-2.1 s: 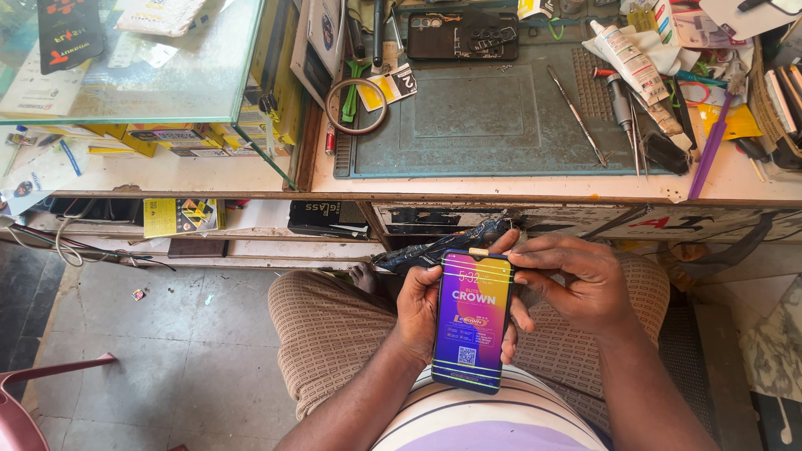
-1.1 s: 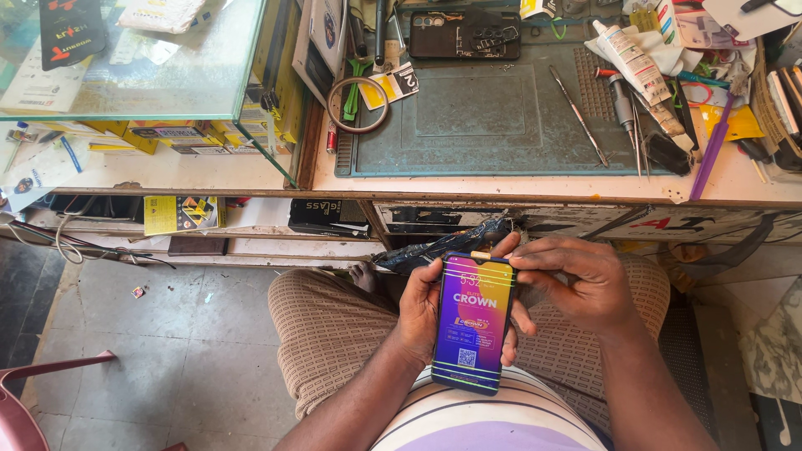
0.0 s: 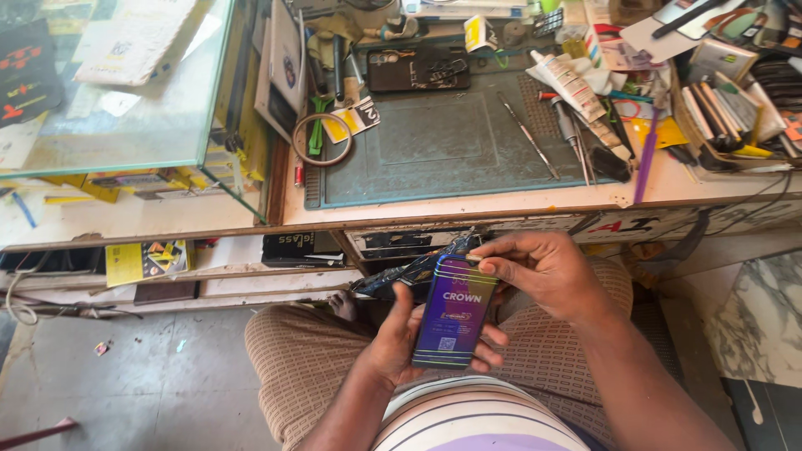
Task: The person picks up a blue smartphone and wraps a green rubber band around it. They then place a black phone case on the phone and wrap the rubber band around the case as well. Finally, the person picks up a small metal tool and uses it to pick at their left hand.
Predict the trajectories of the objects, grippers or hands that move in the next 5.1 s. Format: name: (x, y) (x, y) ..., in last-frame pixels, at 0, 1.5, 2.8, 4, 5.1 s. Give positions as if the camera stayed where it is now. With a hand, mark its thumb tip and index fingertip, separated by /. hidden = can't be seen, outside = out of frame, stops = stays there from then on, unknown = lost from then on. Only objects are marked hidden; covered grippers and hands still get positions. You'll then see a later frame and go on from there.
blue smartphone with CROWN screen film: (454, 311) (424, 291) (417, 260) (426, 280) (428, 300)
green rubber band: hidden (466, 265) (433, 313) (430, 303) (434, 306)
left hand: (391, 284)/(492, 301) (439, 307)/(461, 279) (430, 294)/(425, 239) (437, 326)/(452, 304) (411, 298)/(458, 301)
right hand: (487, 267)/(473, 256) (479, 270)/(478, 265) (473, 361)/(481, 339) (466, 312)/(458, 298) (475, 304)/(464, 308)

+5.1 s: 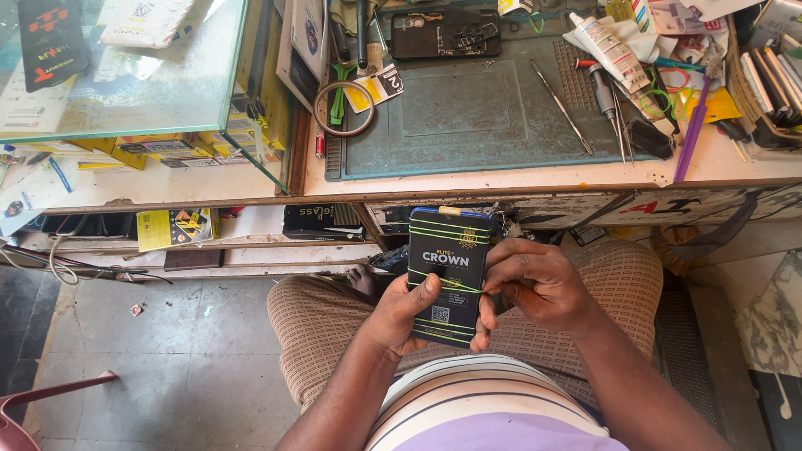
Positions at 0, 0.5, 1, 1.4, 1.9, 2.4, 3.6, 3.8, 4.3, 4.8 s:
blue smartphone with CROWN screen film: (447, 277) (456, 276) (458, 269) (466, 270) (478, 270) (479, 268) (475, 265) (475, 265) (477, 266) (479, 271)
green rubber band: (454, 284) (456, 281) (456, 278) (464, 279) (476, 275) (477, 271) (475, 266) (475, 266) (477, 267) (478, 272)
left hand: (430, 273)/(479, 280) (437, 278)/(491, 277) (406, 240)/(493, 260) (427, 260)/(497, 263) (440, 269)/(502, 266) (443, 256)/(503, 254) (423, 245)/(510, 262) (425, 247)/(509, 262) (428, 250)/(510, 262) (428, 253)/(511, 269)
right hand: (496, 284)/(484, 287) (494, 280)/(491, 277) (519, 276)/(497, 247) (510, 273)/(491, 236) (511, 252)/(508, 209) (514, 254)/(512, 211) (531, 284)/(511, 269) (531, 284)/(512, 271) (535, 289)/(515, 274) (539, 295)/(518, 278)

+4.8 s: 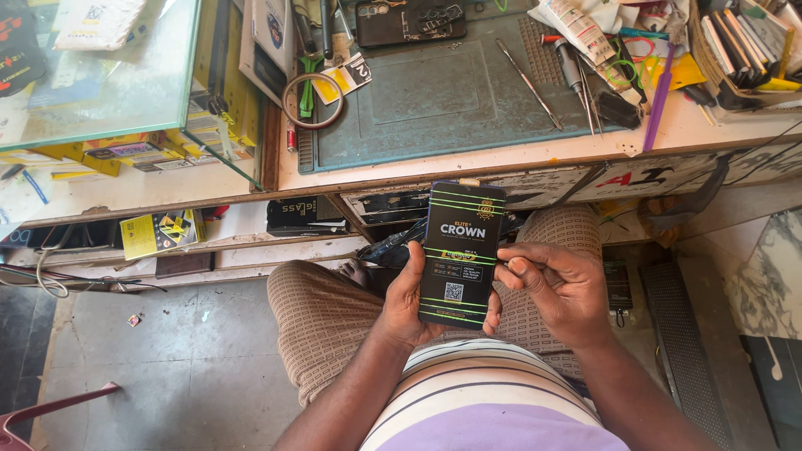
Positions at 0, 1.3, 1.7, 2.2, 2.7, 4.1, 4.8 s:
blue smartphone with CROWN screen film: (460, 256) (449, 258) (442, 260) (522, 257) (538, 258) (624, 247) (519, 174)
green rubber band: (460, 257) (449, 262) (442, 263) hidden hidden hidden hidden
left hand: (409, 241)/(493, 252) (394, 250)/(483, 258) (385, 257)/(474, 262) (493, 315)/(509, 220) (543, 328)/(527, 226) (486, 219)/(487, 208) (409, 126)/(392, 142)
right hand: (518, 275)/(497, 259) (508, 271)/(486, 262) (494, 268)/(474, 252) (489, 310)/(528, 231) (502, 295)/(545, 224) (586, 268)/(643, 212) (496, 218)/(534, 128)

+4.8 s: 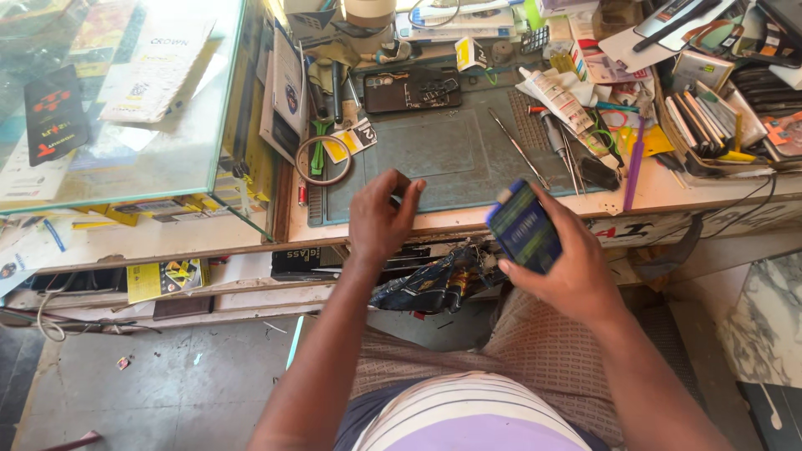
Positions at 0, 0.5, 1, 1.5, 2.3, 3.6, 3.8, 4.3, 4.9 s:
blue smartphone with CROWN screen film: (525, 228) (428, 156) stops
left hand: (423, 181)/(406, 194) (389, 163)/(400, 152) (390, 161)/(396, 157) (385, 161)/(392, 155) (387, 166)/(389, 149) stops
right hand: (504, 267)/(538, 188) (433, 187)/(437, 118) (424, 190)/(430, 115) (426, 194)/(440, 115) (429, 184)/(435, 124) stops

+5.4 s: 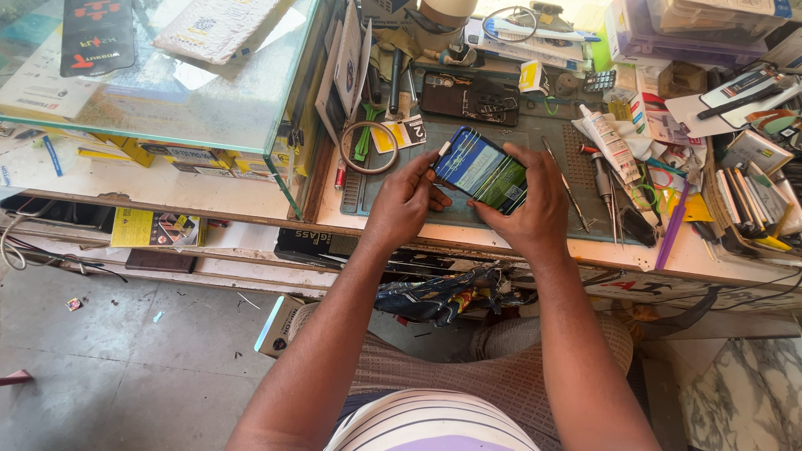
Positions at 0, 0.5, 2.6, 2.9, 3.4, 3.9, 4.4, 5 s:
white CROWN paper packet: (218, 26) (218, 26) (370, 61) (372, 60) hidden hidden hidden hidden
left hand: (433, 174)/(439, 153) (433, 174)/(441, 153) (354, 0)/outside (351, 43)/(351, 45) (392, 86)/(375, 61) (352, 156)/(457, 107) (373, 162)/(462, 109) (450, 196)/(471, 121)
right hand: (473, 201)/(510, 146) (474, 202)/(508, 147) (469, 205)/(500, 146) (469, 206)/(499, 148) (468, 204)/(498, 149) (522, 180)/(518, 153) (681, 222)/(627, 144) (615, 216)/(630, 203)

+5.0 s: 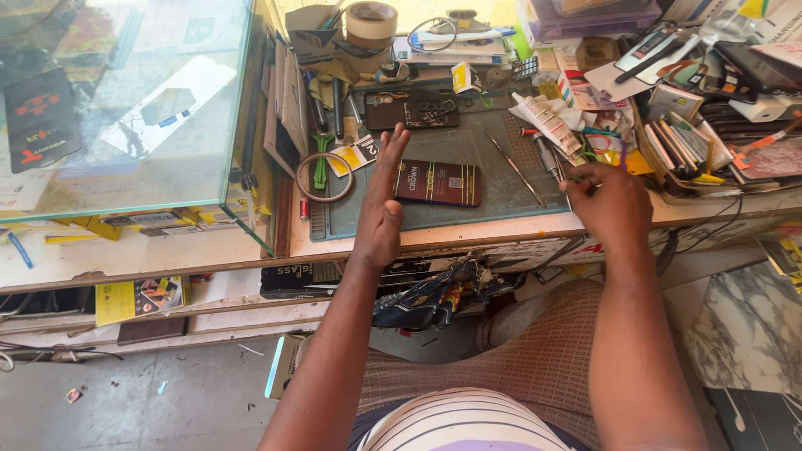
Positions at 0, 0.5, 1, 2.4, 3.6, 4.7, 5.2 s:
blue smartphone with CROWN screen film: (437, 183) (437, 183) (438, 184) (435, 164) (428, 167) stops
metal tweezers: (561, 179) (564, 175) (605, 140) (636, 149) (427, 260) (428, 261) (461, 246)
left hand: (395, 202)/(404, 130) (383, 192)/(398, 134) (445, 207)/(415, 144) (449, 185)/(420, 122) (332, 225)/(416, 155) (336, 225)/(423, 159) (337, 224)/(425, 160)
right hand: (564, 184)/(575, 169) (561, 189)/(579, 184) (599, 157)/(604, 161) (604, 136)/(605, 132) (431, 267)/(431, 249) (428, 265)/(430, 254) (451, 243)/(454, 236)

